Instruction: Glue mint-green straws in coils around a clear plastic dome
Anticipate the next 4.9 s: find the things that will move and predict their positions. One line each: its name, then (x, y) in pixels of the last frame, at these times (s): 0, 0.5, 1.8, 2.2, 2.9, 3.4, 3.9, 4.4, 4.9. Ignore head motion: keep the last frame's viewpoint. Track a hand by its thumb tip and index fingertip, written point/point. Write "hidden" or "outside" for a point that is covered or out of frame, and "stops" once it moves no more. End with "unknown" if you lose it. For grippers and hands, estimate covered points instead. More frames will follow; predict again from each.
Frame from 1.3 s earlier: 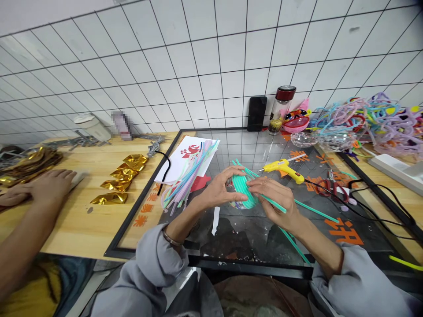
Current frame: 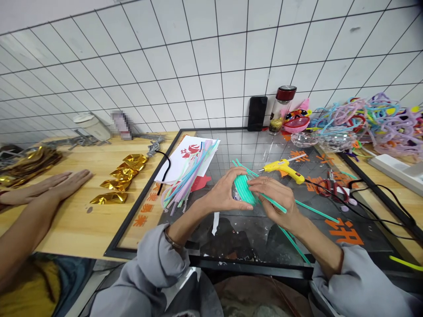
left hand: (252, 212)/(249, 175) (252, 210)/(247, 173) (247, 203)/(243, 174) (245, 203)/(244, 175) (236, 191)/(241, 170) (241, 194)/(241, 173) (243, 196)/(240, 174) (244, 199)/(241, 174) (245, 207)/(245, 179)
right hand: (258, 194)/(248, 193) (258, 195)/(248, 193) (259, 190)/(254, 176) (261, 182)/(260, 178) (260, 186)/(255, 179) (257, 192)/(250, 183) (255, 192)/(253, 193) (255, 190)/(253, 188) (259, 181)/(257, 182)

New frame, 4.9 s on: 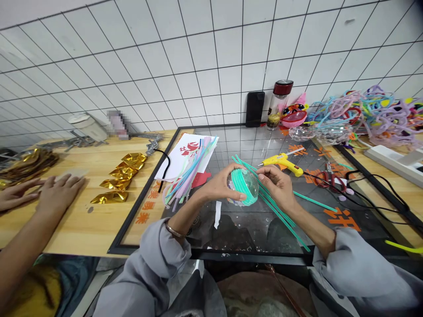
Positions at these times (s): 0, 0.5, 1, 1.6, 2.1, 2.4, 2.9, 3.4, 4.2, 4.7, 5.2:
yellow hot glue gun: (282, 160) (282, 160) (281, 160) (284, 152) (279, 158) stops
right hand: (259, 174)/(257, 175) (284, 158)/(283, 157) (277, 165)/(284, 163) (279, 159)/(288, 156) (273, 164)/(281, 161) stops

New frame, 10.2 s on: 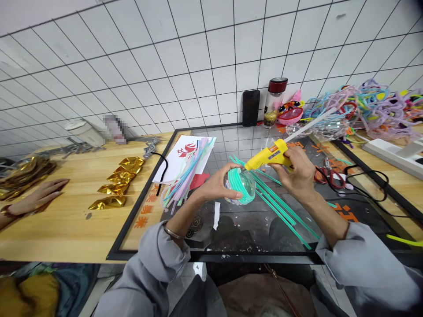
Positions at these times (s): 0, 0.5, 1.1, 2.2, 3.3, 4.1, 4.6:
yellow hot glue gun: (271, 155) (271, 155) (272, 154) (270, 154) (278, 148) (280, 158) (280, 159)
right hand: (271, 162)/(278, 159) (271, 162)/(278, 160) (270, 162)/(279, 160) (271, 162)/(276, 159) (274, 157)/(282, 157) (277, 160)/(285, 157) (244, 175)/(235, 171)

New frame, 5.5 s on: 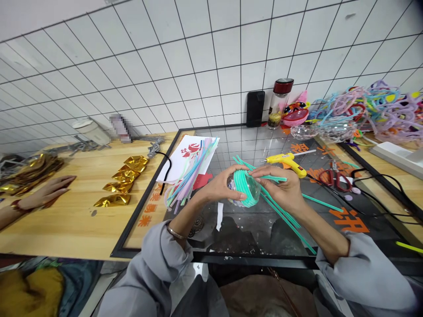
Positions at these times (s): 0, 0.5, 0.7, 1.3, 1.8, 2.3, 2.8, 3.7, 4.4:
clear plastic dome with mint-green straw coils: (244, 188) (244, 188) (244, 188) (244, 188) (245, 188) (245, 188) (246, 189) (246, 187) (238, 174)
left hand: (247, 200)/(248, 171) (247, 199)/(247, 171) (247, 199)/(247, 172) (247, 199)/(248, 173) (247, 198)/(250, 172) (247, 196)/(251, 172) (250, 215)/(252, 173) (251, 206)/(249, 172) (227, 173)/(242, 162)
right hand: (257, 178)/(253, 179) (256, 180)/(252, 181) (255, 180)/(252, 181) (255, 181)/(252, 182) (255, 180)/(252, 181) (255, 180)/(251, 181) (255, 181)/(251, 181) (253, 180)/(248, 176) (256, 181)/(256, 164)

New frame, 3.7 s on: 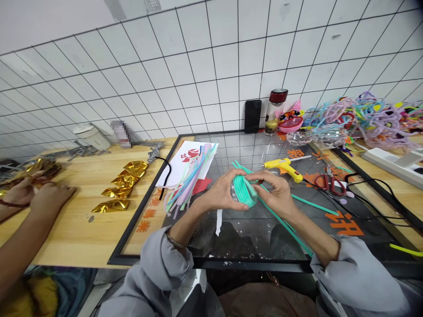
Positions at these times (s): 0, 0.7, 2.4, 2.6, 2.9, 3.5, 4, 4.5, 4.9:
clear plastic dome with mint-green straw coils: (244, 191) (236, 179) hidden (237, 180) (238, 181) (242, 184) (242, 184) (239, 180) (240, 181)
left hand: (249, 210)/(247, 176) (226, 178)/(240, 167) unknown
right hand: (251, 185)/(246, 181) (254, 185)/(254, 169) (263, 176)/(264, 174) (255, 186)/(251, 184) (251, 190)/(245, 191) (258, 177)/(258, 171) (260, 181)/(255, 178) (250, 187)/(255, 164) (251, 185)/(256, 166)

